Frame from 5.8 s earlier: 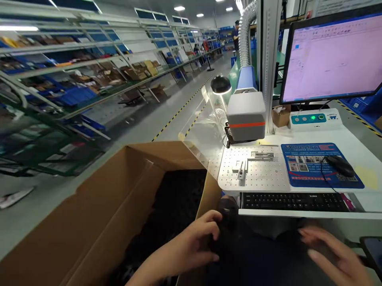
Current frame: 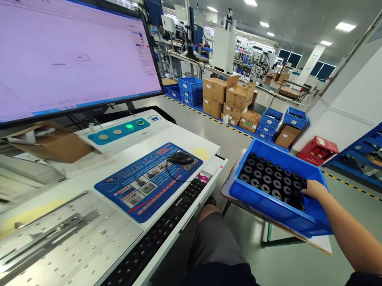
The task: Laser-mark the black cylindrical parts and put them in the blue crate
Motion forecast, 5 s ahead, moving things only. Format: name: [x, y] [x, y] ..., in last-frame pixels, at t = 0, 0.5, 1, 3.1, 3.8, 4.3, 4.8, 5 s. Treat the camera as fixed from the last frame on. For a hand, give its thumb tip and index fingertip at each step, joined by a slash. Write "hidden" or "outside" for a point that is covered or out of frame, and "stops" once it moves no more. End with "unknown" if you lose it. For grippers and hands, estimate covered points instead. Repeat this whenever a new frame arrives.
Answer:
right hand: [303, 190]/[307, 188] [300, 187]/[306, 187] [264, 197]/[264, 190] outside outside outside/[73, 279] outside outside

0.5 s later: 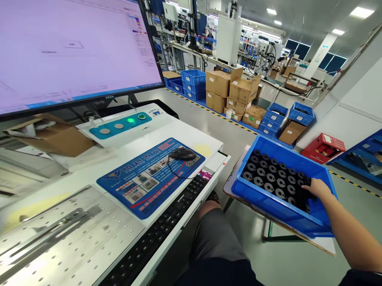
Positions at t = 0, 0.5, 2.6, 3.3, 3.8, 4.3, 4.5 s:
right hand: [304, 186]/[311, 186] [268, 197]/[268, 190] outside outside/[35, 282] outside/[75, 273] outside outside

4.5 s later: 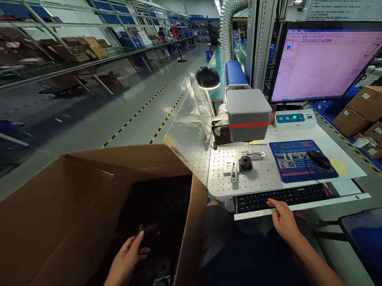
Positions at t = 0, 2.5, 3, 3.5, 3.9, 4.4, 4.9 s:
black cylindrical part: [245, 164] outside outside hidden hidden hidden hidden
black cylindrical part: [149, 232] hidden hidden [259, 227] [252, 242] [246, 201] [242, 165]
black cylindrical part: hidden hidden hidden [270, 254] [258, 275] [219, 260] [192, 250]
right hand: [275, 211]/[267, 200] outside outside unknown

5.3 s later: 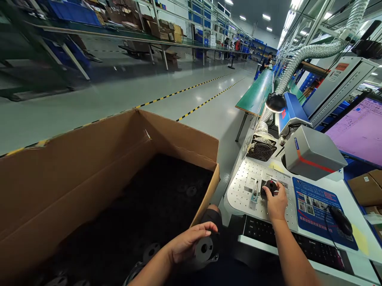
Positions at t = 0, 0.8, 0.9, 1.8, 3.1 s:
black cylindrical part: [205, 249] [207, 247] [207, 247] [210, 246] [210, 237]
left hand: [212, 233]/[216, 233] [213, 232]/[216, 232] [214, 232]/[216, 232] [219, 231]/[220, 231] [214, 223]/[219, 225]
right hand: [266, 186]/[276, 182] [268, 193]/[273, 188] [268, 193]/[273, 188] [278, 200]/[282, 193] [268, 195]/[276, 186]

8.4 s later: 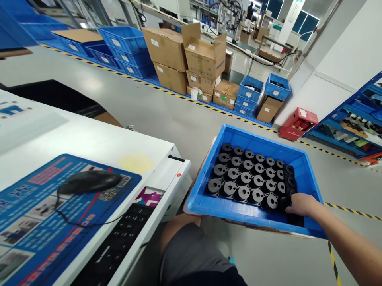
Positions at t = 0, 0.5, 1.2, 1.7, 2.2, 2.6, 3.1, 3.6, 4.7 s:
right hand: [289, 209]/[295, 209] [295, 204]/[298, 209] unknown

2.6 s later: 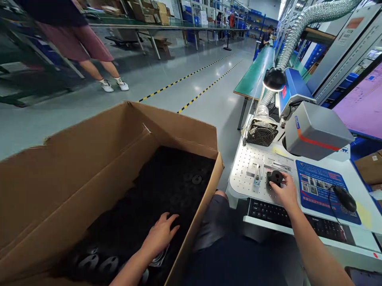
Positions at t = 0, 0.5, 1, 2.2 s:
black cylindrical part: [275, 179] [270, 171] stops
left hand: [175, 224]/[177, 217] [176, 224]/[176, 216] [175, 221]/[169, 214] [164, 211]/[156, 209]
right hand: [271, 182]/[278, 173] [267, 174]/[275, 166] [269, 175]/[277, 167] [275, 180]/[275, 174]

